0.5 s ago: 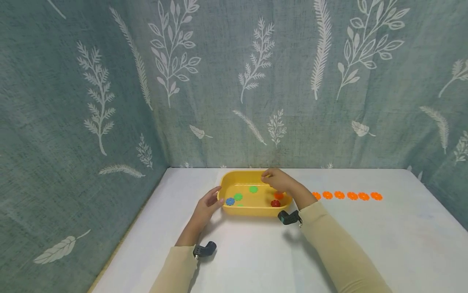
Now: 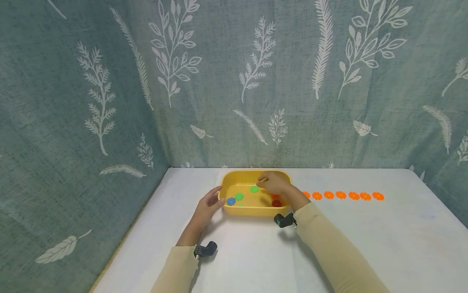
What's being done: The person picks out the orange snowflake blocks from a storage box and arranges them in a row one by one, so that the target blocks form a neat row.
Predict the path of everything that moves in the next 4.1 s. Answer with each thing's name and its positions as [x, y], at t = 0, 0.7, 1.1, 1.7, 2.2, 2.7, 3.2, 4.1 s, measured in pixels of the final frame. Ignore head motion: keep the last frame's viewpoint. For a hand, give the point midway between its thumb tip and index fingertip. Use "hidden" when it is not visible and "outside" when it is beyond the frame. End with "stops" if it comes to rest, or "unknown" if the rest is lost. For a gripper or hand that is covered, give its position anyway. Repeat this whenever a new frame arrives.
orange snowflake block: hidden hidden [264, 194] [260, 195] [265, 186] [273, 179] [293, 179] hidden
right hand: [251, 182] [261, 193] [260, 196] [256, 192] [260, 184] [269, 177] [289, 177] unknown

